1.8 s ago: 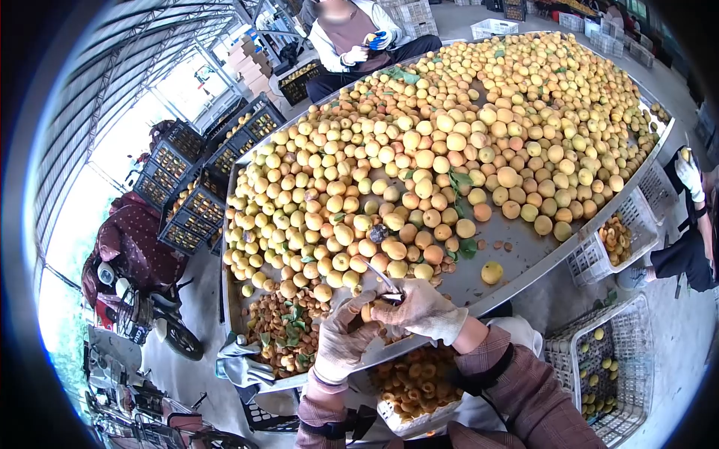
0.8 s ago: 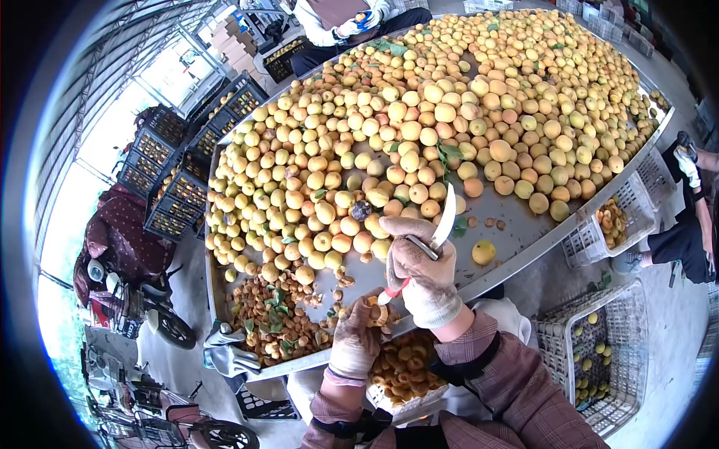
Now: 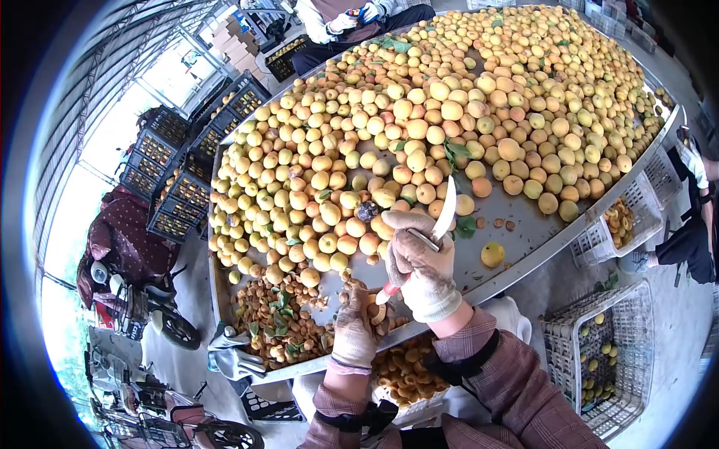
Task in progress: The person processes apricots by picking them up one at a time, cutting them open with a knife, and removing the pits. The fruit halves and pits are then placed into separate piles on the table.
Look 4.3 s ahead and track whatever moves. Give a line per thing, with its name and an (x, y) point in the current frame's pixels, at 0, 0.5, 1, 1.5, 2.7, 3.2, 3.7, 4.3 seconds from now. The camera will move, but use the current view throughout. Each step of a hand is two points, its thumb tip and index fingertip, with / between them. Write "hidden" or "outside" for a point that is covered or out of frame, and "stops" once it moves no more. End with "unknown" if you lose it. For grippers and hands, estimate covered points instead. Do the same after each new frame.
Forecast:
curved knife with red handle: (420, 249) (410, 238) (406, 238) (374, 281) (402, 276) (368, 308) (368, 300) (371, 294)
orange apricot: (375, 310) (376, 305) (326, 277) (353, 307) hidden hidden hidden hidden
yellow apricot: (492, 254) (492, 254) (492, 254) (492, 254) (349, 272) (338, 291) (353, 289) (349, 281)
left hand: (353, 285)/(374, 293) (363, 277)/(379, 282) (333, 278)/(317, 257) (341, 299)/(356, 283) (334, 279)/(335, 250) (336, 302)/(328, 274) (378, 301)/(352, 269) (363, 294)/(340, 260)
right hand: (398, 234)/(387, 217) (387, 229)/(375, 216) (386, 218)/(377, 206) (355, 279)/(354, 270) (383, 286)/(373, 284) (366, 316)/(362, 306) (355, 321)/(346, 317) (360, 313)/(354, 297)

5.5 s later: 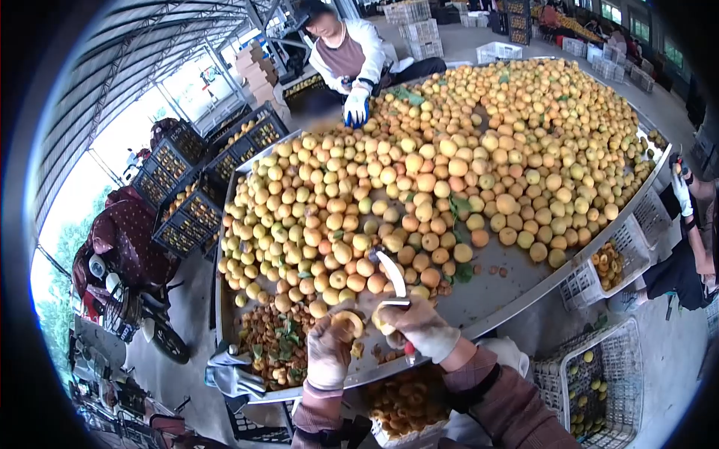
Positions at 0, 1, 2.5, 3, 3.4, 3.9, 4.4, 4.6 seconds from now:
curved knife with red handle: (401, 303) (460, 282) (419, 297) (414, 286) (432, 272) (392, 291) (431, 274) (461, 267)
yellow apricot: (348, 324) (375, 304) (391, 353) (383, 338) (361, 316) (347, 318) (385, 330) (390, 382)
left hand: (352, 326)/(356, 309) (379, 314)/(369, 304) (385, 329)/(395, 324) (367, 312)/(390, 312) (346, 305)/(355, 292) (332, 309)/(341, 300) (392, 340)/(382, 330) (395, 385)/(388, 358)
right hand: (377, 315)/(367, 309) (458, 262)/(436, 253) (392, 299)/(381, 290) (402, 272)/(392, 263) (419, 252)/(411, 244) (373, 292)/(370, 292) (410, 265)/(409, 257) (444, 251)/(439, 244)

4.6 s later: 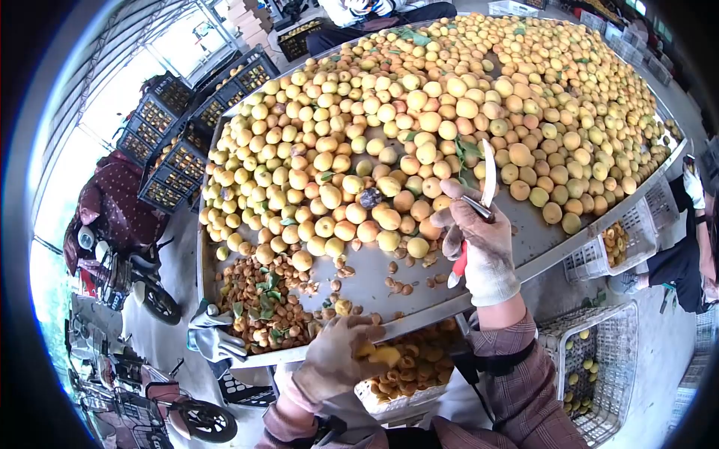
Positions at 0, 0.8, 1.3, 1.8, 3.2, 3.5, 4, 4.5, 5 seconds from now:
curved knife with red handle: (474, 220) (502, 220) (478, 217) (466, 219) (454, 219) (449, 220) (450, 220) (453, 216) (402, 247)
yellow-orange apricot: (302, 260) (302, 260) (302, 260) (302, 260) (302, 260) (302, 260) (302, 260) (322, 257) (336, 278)
left hand: (385, 358)/(378, 325) (307, 282)/(306, 275) (352, 245)/(333, 236) (359, 246)/(332, 227) (354, 246)/(333, 224) (354, 263)/(339, 229) (278, 239)/(284, 232) (326, 267)/(325, 249) (316, 283)/(323, 257)
right hand: (455, 197)/(447, 188) (492, 194)/(475, 184) (460, 198)/(442, 194) (444, 206)/(427, 199) (431, 207)/(415, 200) (429, 208)/(412, 200) (429, 205)/(414, 201) (434, 196)/(421, 191) (381, 257)/(373, 253)

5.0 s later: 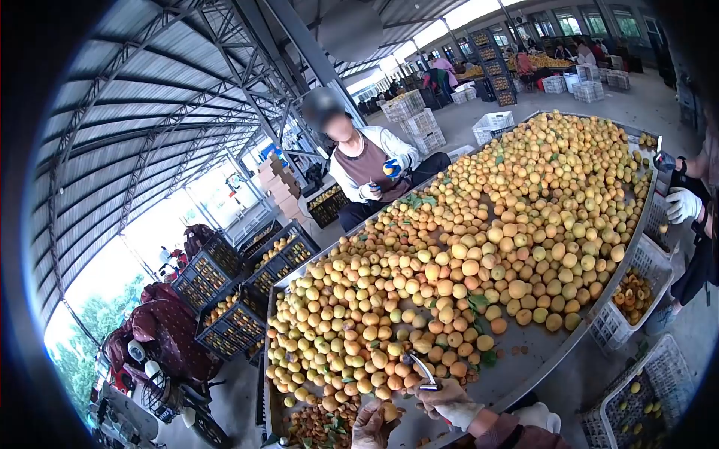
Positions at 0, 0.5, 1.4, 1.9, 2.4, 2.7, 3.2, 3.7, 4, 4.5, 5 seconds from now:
curved knife with red handle: (430, 386) (430, 388) (408, 419) (411, 417) (416, 420) (418, 401) (422, 435) (457, 383) (448, 387) (469, 360) (494, 353)
yellow-orange apricot: (389, 412) (389, 412) (379, 411) (394, 411) (401, 410) (402, 412) (374, 415) (424, 420) (414, 411) (400, 395) outside
left hand: (376, 416)/(379, 400) (379, 420)/(387, 406) (371, 418)/(374, 399) (405, 418)/(388, 399) (411, 420)/(401, 397) (412, 420)/(402, 397) (353, 411)/(373, 400) (409, 415)/(424, 406) (422, 404)/(424, 400) (397, 391)/(395, 380) (438, 440)/(440, 426)
right hand: (417, 395)/(412, 393) (418, 395)/(413, 396) (401, 429)/(397, 425) (404, 421)/(403, 416) (408, 434)/(406, 434) (399, 413)/(396, 395) (417, 447)/(404, 443) (438, 379)/(431, 375) (427, 385)/(421, 377) (462, 343)/(458, 336) (487, 336)/(482, 328)

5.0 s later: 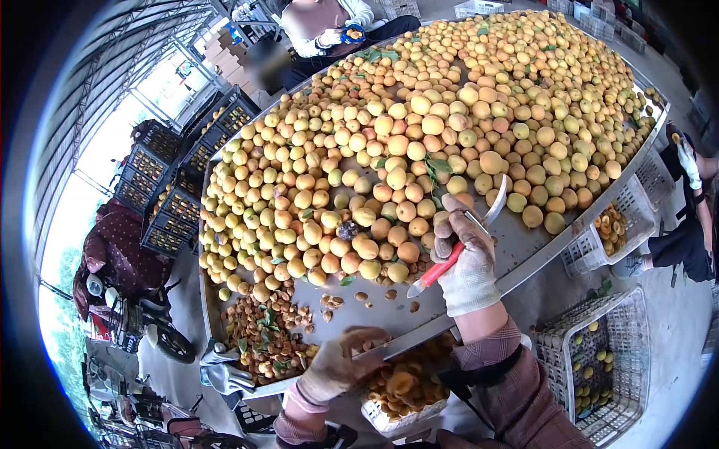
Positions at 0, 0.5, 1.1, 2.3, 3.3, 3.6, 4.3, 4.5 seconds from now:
curved knife with red handle: (463, 240) (458, 243) (356, 306) (348, 303) (353, 307) (392, 274) (370, 283) (361, 300)
pale yellow apricot: (370, 269) (371, 265) (321, 290) (326, 291) (336, 284) (311, 272) (304, 296) (297, 306)
left hand: (379, 360)/(383, 339) (373, 279)/(370, 254) (308, 302)/(306, 272) (349, 308)/(317, 270) (352, 307)/(330, 270) (317, 286)/(311, 255) (281, 294)/(300, 274) (266, 304)/(292, 286)
right hand: (456, 214)/(448, 201) (444, 225)/(431, 215) (341, 314)/(344, 309) (335, 304)/(329, 293) (339, 329)/(343, 328) (366, 281)/(353, 264) (341, 296)/(334, 285) (337, 314)/(332, 305)

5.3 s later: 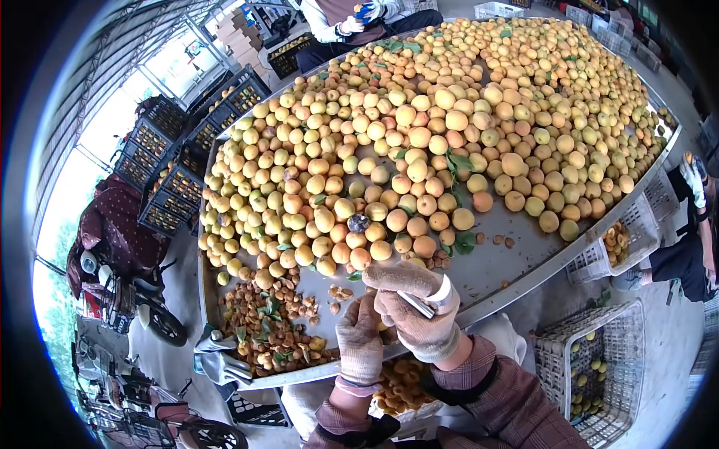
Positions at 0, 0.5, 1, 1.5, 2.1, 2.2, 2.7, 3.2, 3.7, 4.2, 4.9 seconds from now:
curved knife with red handle: (418, 305) (429, 251) (430, 256) (398, 260) (374, 279) (379, 276) (439, 243) (489, 242) (427, 265) (366, 309) (363, 314)
pale yellow apricot: (382, 322) (376, 319) (377, 313) (338, 278) (339, 291) (324, 291) (373, 321) hidden hidden hidden hidden
small yellow apricot: (416, 268) (416, 268) (416, 268) (416, 268) (416, 268) (416, 268) (416, 267) (416, 266) (356, 277) (328, 295) (334, 294)
left hand: (364, 298)/(379, 292) (362, 290)/(382, 293) (370, 284)/(388, 279) (325, 281)/(322, 253) (331, 295)/(324, 266) (312, 291)/(316, 269) (381, 325)/(376, 314) (418, 275)/(409, 260) (346, 291)/(346, 253) (310, 299)/(322, 269) (313, 300)/(324, 270)
right hand: (379, 295)/(371, 272) (417, 233)/(407, 213) (418, 236)/(409, 216) (367, 252)/(363, 252) (352, 295)/(347, 283) (356, 290)/(347, 276) (414, 231)/(408, 221) (484, 217)/(462, 205) (403, 272)/(391, 267) (359, 325)/(349, 317) (357, 327)/(358, 317)

